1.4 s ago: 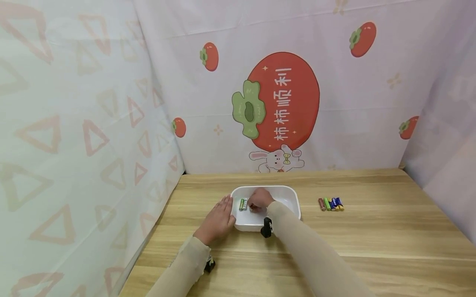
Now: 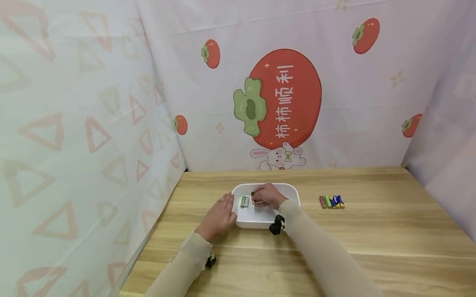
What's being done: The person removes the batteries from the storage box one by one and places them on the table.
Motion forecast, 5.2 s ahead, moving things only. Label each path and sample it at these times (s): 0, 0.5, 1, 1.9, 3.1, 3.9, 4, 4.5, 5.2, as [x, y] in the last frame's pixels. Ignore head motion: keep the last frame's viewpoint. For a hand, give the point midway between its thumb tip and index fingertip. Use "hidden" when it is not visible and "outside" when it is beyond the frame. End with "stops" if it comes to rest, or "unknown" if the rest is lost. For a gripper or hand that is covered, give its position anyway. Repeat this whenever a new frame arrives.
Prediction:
black and gold battery: [253, 196] [257, 196] [261, 195] [276, 192] [298, 186] [314, 185] [316, 185] [323, 186] [337, 190]
right hand: [252, 197] [256, 196] [261, 194] [275, 191] [296, 184] [313, 182] [315, 182] [323, 184] [337, 188]

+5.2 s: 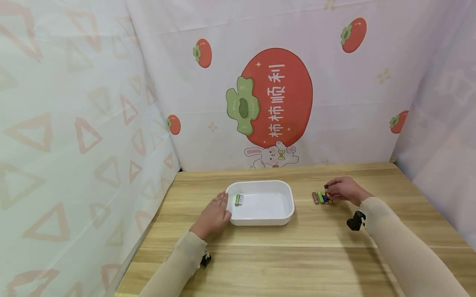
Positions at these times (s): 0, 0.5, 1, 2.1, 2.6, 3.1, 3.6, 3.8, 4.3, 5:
black and gold battery: [327, 190] [332, 195] [335, 198] stops
right hand: [328, 188] [333, 193] [337, 196] [337, 198] [337, 198] [338, 196] [335, 191] [331, 188] [316, 182] [293, 178]

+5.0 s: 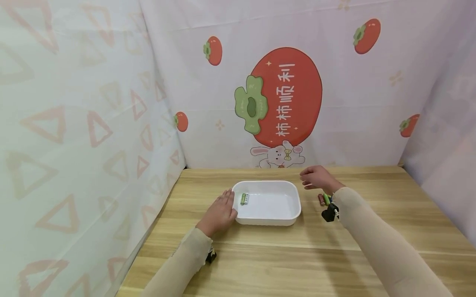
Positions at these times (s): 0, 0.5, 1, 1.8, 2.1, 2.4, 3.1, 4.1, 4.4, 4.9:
right hand: [301, 177] [288, 180] [276, 184] [264, 190] [259, 191] [255, 196] [254, 199] [247, 201] stops

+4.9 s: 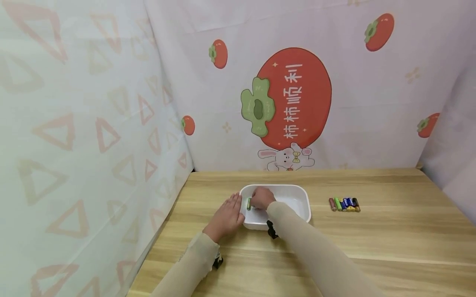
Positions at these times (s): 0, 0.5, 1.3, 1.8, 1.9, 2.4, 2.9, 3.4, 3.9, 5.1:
white and silver battery: hidden hidden [252, 209] [252, 205] [252, 205] [252, 201] [257, 200] [264, 198] [272, 196] [294, 189]
right hand: [253, 205] [253, 203] [251, 209] [254, 208] [256, 206] [252, 203] [256, 201] [263, 198] [272, 195] [294, 188]

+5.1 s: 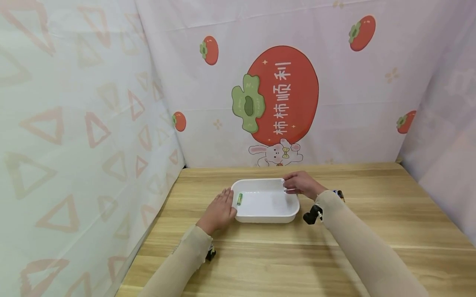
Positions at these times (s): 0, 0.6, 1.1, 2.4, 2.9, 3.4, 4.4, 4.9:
white and silver battery: [283, 183] [295, 182] [305, 182] [332, 187] [344, 187] [347, 192] stops
right hand: [284, 183] [295, 181] [306, 180] [333, 184] [346, 186] [348, 190] [348, 194] [347, 194]

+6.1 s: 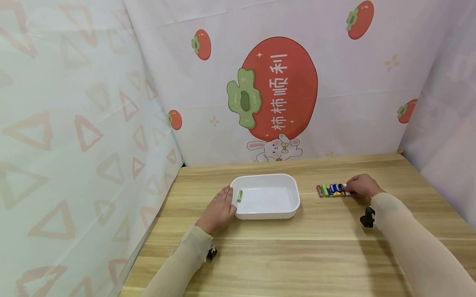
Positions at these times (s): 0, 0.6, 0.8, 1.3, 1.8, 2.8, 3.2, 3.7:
right hand: [348, 189] [349, 186] [348, 184] [339, 177] [323, 174] [289, 177] [280, 179] [262, 184]

